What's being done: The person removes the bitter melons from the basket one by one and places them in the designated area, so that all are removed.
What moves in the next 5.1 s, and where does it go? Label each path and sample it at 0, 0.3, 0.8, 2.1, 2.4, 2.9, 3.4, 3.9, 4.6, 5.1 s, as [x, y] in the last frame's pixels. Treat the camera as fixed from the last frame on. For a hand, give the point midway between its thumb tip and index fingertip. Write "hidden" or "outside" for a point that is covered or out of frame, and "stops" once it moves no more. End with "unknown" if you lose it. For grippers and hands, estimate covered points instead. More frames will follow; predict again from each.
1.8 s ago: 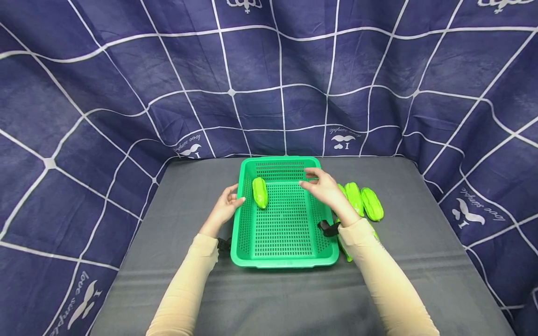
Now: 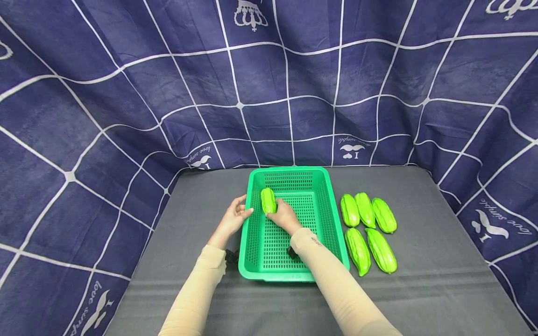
green bitter melon: [268, 201] [268, 201] [266, 204] [264, 203] [268, 201] [284, 189] [321, 178] [371, 193] [404, 238] [401, 251]
right hand: [267, 209] [268, 209] [268, 210] [265, 209] [268, 207] [285, 194] [325, 184] [377, 197] [412, 243] [410, 257]

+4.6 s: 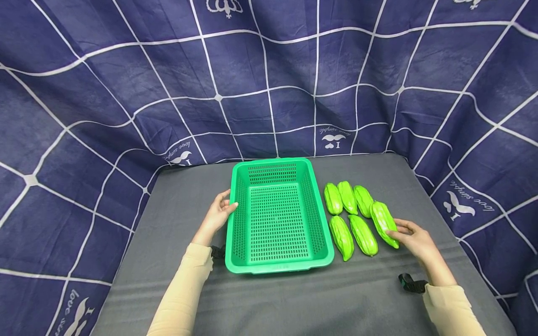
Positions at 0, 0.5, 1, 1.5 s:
green bitter melon: [384, 223] [381, 236] stops
right hand: [391, 228] [390, 241] stops

